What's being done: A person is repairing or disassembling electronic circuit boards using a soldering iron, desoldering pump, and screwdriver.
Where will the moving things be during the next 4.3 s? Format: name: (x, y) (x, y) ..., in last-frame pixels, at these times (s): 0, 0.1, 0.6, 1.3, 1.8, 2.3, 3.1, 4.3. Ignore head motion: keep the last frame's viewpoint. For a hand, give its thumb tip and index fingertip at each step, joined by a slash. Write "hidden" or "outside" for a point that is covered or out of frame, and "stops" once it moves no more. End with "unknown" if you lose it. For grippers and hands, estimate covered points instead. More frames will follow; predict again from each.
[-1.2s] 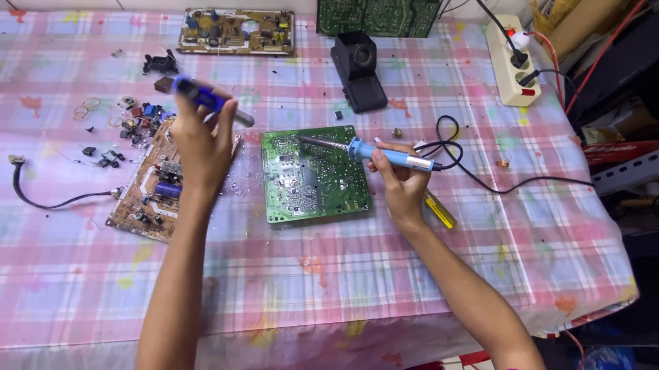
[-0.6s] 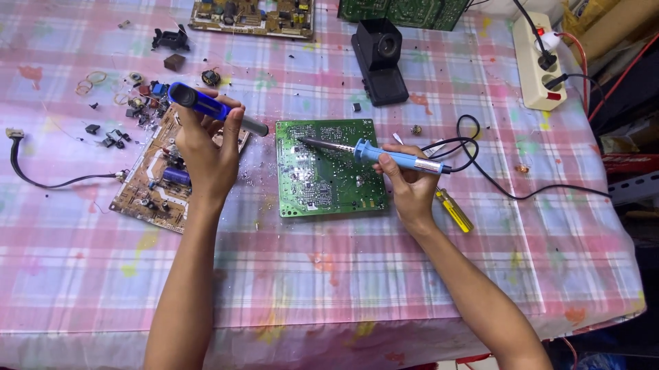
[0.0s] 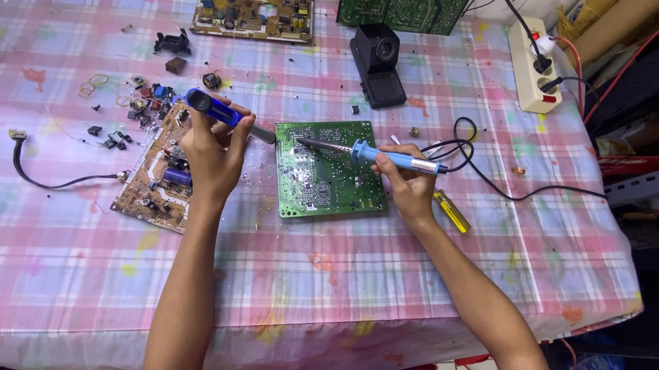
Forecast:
blue desoldering pump: (229, 116) (232, 118) (234, 120) (241, 122) (202, 123) (208, 143) (198, 137) (228, 119)
light blue soldering iron: (371, 153) (370, 152) (362, 166) stops
left hand: (248, 115)/(228, 105) (251, 117)/(230, 107) (253, 121)/(232, 110) (260, 124)/(240, 111) (198, 107)/(203, 98) (188, 113)/(218, 139) (191, 123)/(156, 122) (251, 118)/(232, 101)
right hand: (379, 153)/(382, 148) (376, 152)/(380, 146) (362, 174)/(362, 169) (369, 169)/(371, 165) (368, 171)/(370, 166) stops

